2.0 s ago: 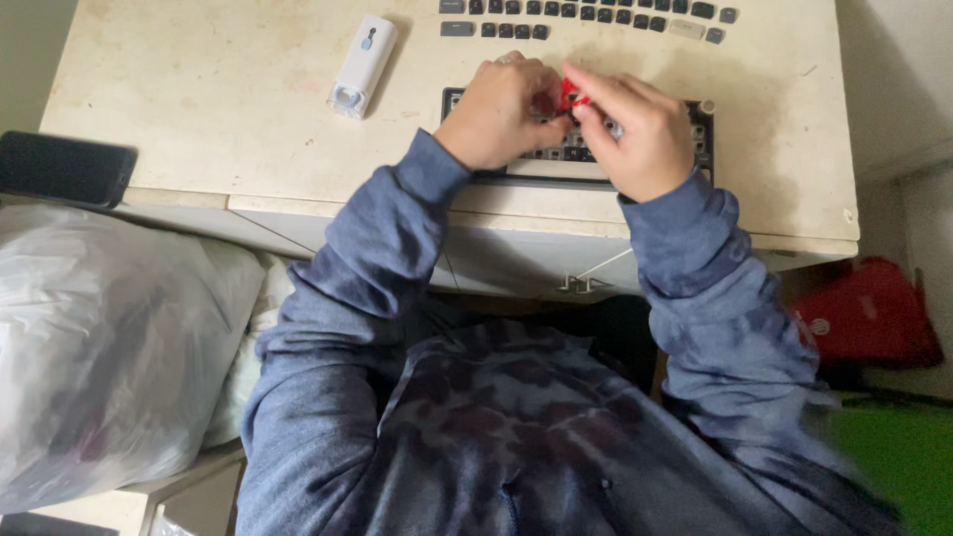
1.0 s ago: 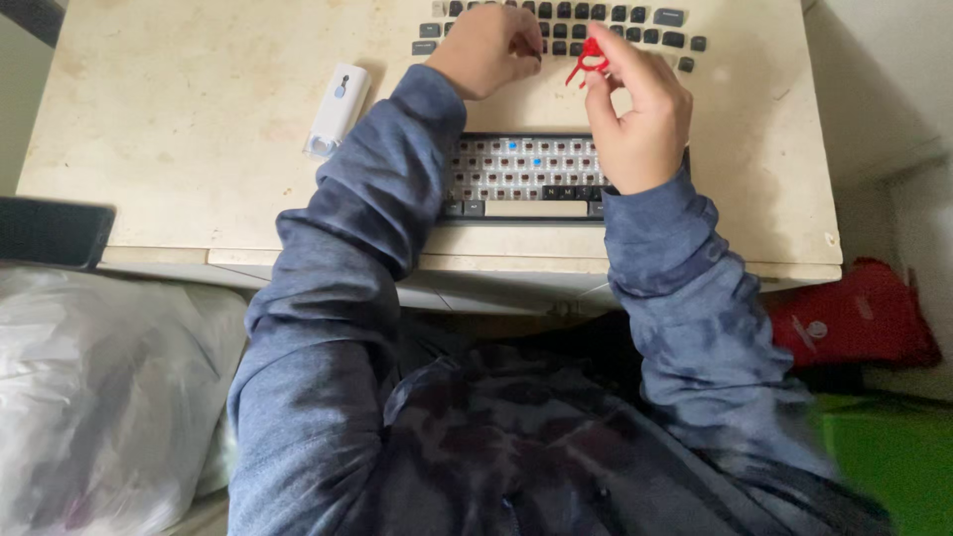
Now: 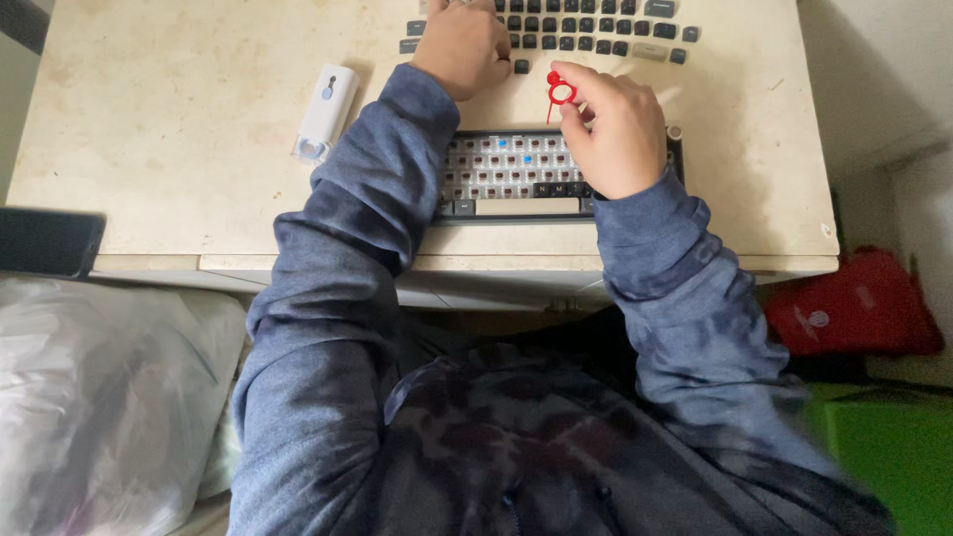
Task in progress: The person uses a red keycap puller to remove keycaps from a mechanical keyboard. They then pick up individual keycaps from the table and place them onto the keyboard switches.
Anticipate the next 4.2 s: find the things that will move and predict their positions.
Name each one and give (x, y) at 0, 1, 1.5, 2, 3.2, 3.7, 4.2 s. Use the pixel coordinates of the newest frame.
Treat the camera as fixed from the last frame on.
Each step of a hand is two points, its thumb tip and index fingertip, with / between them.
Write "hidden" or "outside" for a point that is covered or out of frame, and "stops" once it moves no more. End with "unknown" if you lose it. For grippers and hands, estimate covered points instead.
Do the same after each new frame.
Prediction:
red keycap puller: (560, 92) (542, 126) (537, 133) (531, 146) (532, 144) (540, 117) (588, 41)
black keycap: (542, 189) hidden hidden hidden hidden (535, 144) (537, 102)
left hand: (501, 64)/(501, 56) (523, 152)/(519, 137) (527, 149)/(523, 142) (526, 161)/(514, 152) (525, 160)/(516, 145) (530, 167)/(527, 131) (536, 121)/(531, 98)
right hand: (568, 108)/(557, 67) (542, 140)/(542, 101) (544, 142)/(537, 110) (541, 161)/(527, 125) (545, 156)/(528, 123) (551, 133)/(534, 93) (592, 61)/(590, 19)

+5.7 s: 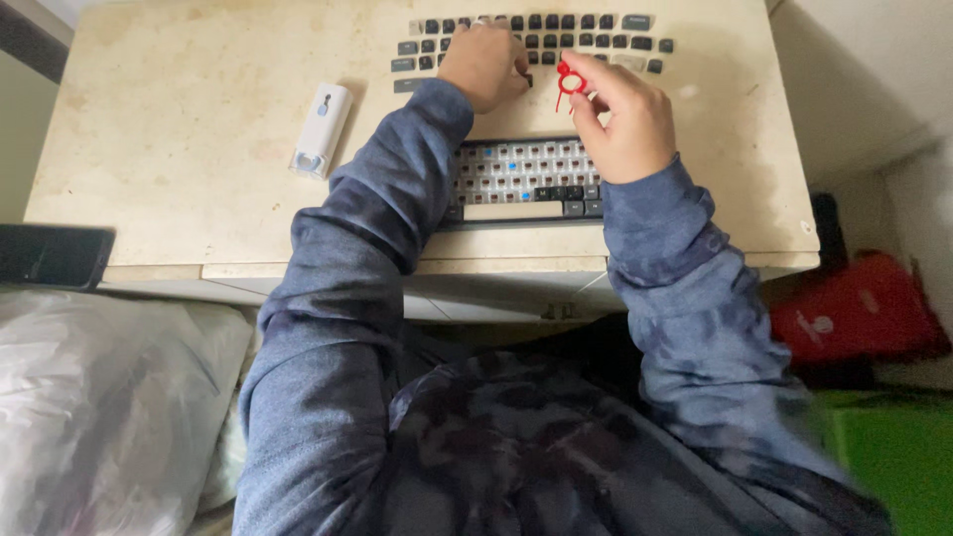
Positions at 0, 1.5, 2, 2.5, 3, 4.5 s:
red keycap puller: (570, 83) (538, 171) (538, 177) (541, 166) (549, 88) (570, 88)
black keycap: (543, 194) hidden hidden (540, 175) (539, 105) (541, 74)
left hand: (520, 88)/(518, 73) (533, 192)/(522, 183) (531, 194)/(522, 185) (534, 186)/(522, 175) (537, 126)/(532, 107) (523, 79)/(522, 60)
right hand: (578, 98)/(569, 52) (549, 183)/(531, 147) (549, 188)/(533, 157) (549, 179)/(534, 143) (553, 102)/(548, 64) (574, 104)/(568, 69)

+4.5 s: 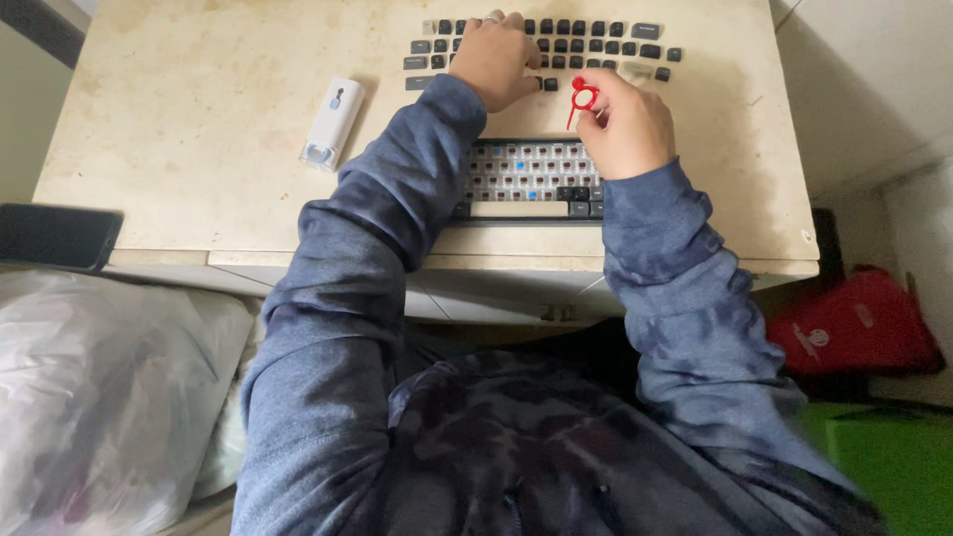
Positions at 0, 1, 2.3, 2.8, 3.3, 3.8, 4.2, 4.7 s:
red keycap puller: (582, 98) (579, 98) (570, 150) (569, 172) (566, 175) (577, 160) (581, 149) (560, 115)
black keycap: (564, 194) (564, 194) hidden hidden hidden (573, 181) (570, 173) (549, 135)
left hand: (534, 88)/(532, 69) (545, 89)/(542, 75) (552, 171)/(547, 156) (560, 191)/(552, 179) (556, 194)/(551, 180) (567, 205)/(557, 176) (561, 191)/(565, 154) (543, 149)/(543, 122)
right hand: (586, 114)/(581, 79) (583, 112)/(577, 79) (574, 172)/(568, 128) (577, 186)/(566, 151) (578, 188)/(563, 154) (583, 173)/(572, 136) (586, 164)/(583, 123) (562, 121)/(563, 96)

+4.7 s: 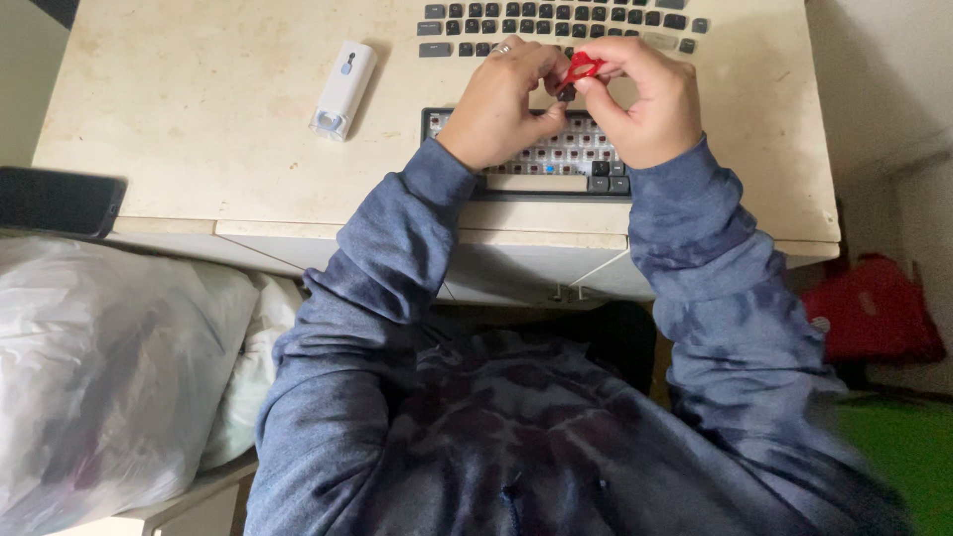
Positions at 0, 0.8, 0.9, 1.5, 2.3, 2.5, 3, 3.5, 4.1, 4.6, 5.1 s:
red keycap puller: (581, 69) (592, 121) (591, 124) (587, 147) (590, 142) (592, 138) (585, 155) (582, 158) (556, 107) stops
black keycap: (566, 94) hidden hidden hidden hidden hidden hidden hidden (567, 138) (575, 128) (576, 130)
small white keyboard switch: hidden (573, 119) (573, 120) (577, 129) (609, 146) (612, 151) (623, 148) (611, 148) (601, 172) (595, 173) hidden
left hand: (560, 108)/(562, 78) (562, 129)/(568, 105) (563, 130)/(568, 104) (570, 140)/(575, 106) (574, 143)/(601, 116) (568, 136)/(588, 116) (576, 158)/(598, 139) (575, 164)/(594, 132) (549, 106)/(554, 101) (550, 97)/(558, 87) (548, 101)/(549, 92)
right hand: (583, 76)/(586, 47) (600, 135)/(590, 110) (597, 140)/(601, 129) (588, 126)/(593, 117) (619, 141)/(619, 131) (624, 145)/(623, 139) (635, 140)/(631, 137) (621, 143)/(623, 133) (612, 165)/(614, 157) (604, 170)/(611, 167) (604, 175)/(610, 173)

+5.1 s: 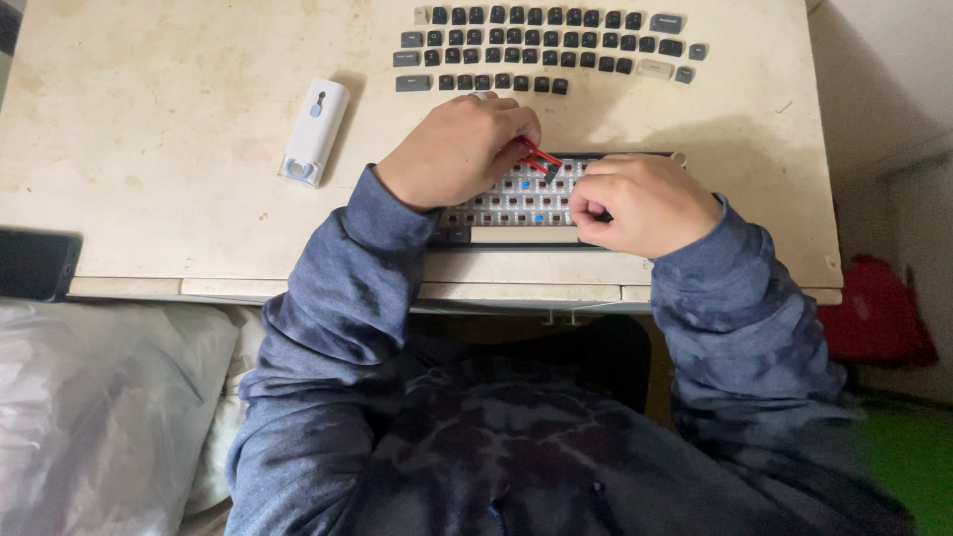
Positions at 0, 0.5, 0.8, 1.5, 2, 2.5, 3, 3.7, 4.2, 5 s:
red keycap puller: (535, 153) (534, 156) (529, 144) (536, 141) (552, 136) (567, 126) (578, 110) (554, 179) stops
black keycap: (552, 171) (551, 173) (546, 156) (554, 152) (558, 162) (550, 155) (542, 149) (550, 142) (581, 97) (568, 86)
left hand: (522, 149)/(522, 140) (523, 149)/(523, 142) (518, 134)/(515, 130) (523, 133)/(521, 129) (555, 141)/(554, 120) (559, 164)/(547, 134) (548, 165)/(549, 141) (543, 147)/(545, 122) (518, 130)/(521, 103) (522, 135)/(520, 124)
right hand: (582, 218)/(588, 216) (582, 216)/(591, 215) (582, 218)/(590, 213) (580, 217)/(584, 216) (568, 149)/(572, 124) (563, 141)/(565, 128) (577, 126)/(580, 111) (560, 153)/(561, 122) (588, 98)/(581, 81) (558, 91)/(560, 77)

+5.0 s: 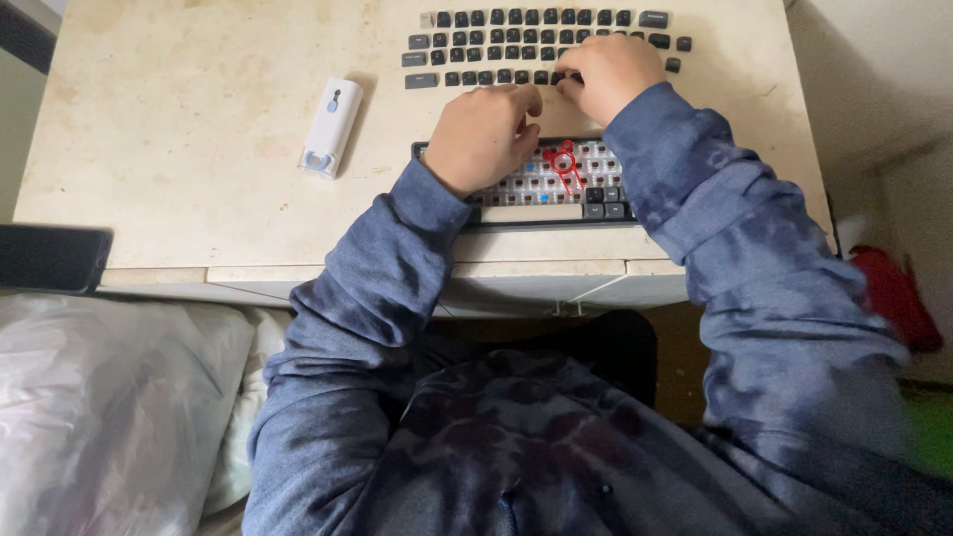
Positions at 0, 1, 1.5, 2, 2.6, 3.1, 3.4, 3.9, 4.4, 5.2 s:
black keycap: (594, 195) (594, 195) (594, 195) (594, 195) (587, 190) (587, 188) (588, 174) (576, 144) (574, 138) (579, 136)
left hand: (531, 124)/(529, 114) (534, 133)/(530, 121) (555, 171)/(559, 144) (550, 166)/(557, 155) (552, 173)/(562, 152) (554, 176)/(562, 154) (558, 182)/(562, 157) (563, 161)/(563, 131) (562, 157)/(561, 132) (570, 157)/(565, 137)
right hand: (564, 85)/(566, 72) (570, 80)/(571, 73) (598, 130)/(598, 129) (597, 199)/(595, 181) (591, 196)/(590, 182) (591, 198)/(594, 181) (595, 182)/(594, 163) (579, 154)/(579, 129) (579, 144)/(583, 125) (584, 141)/(591, 128)

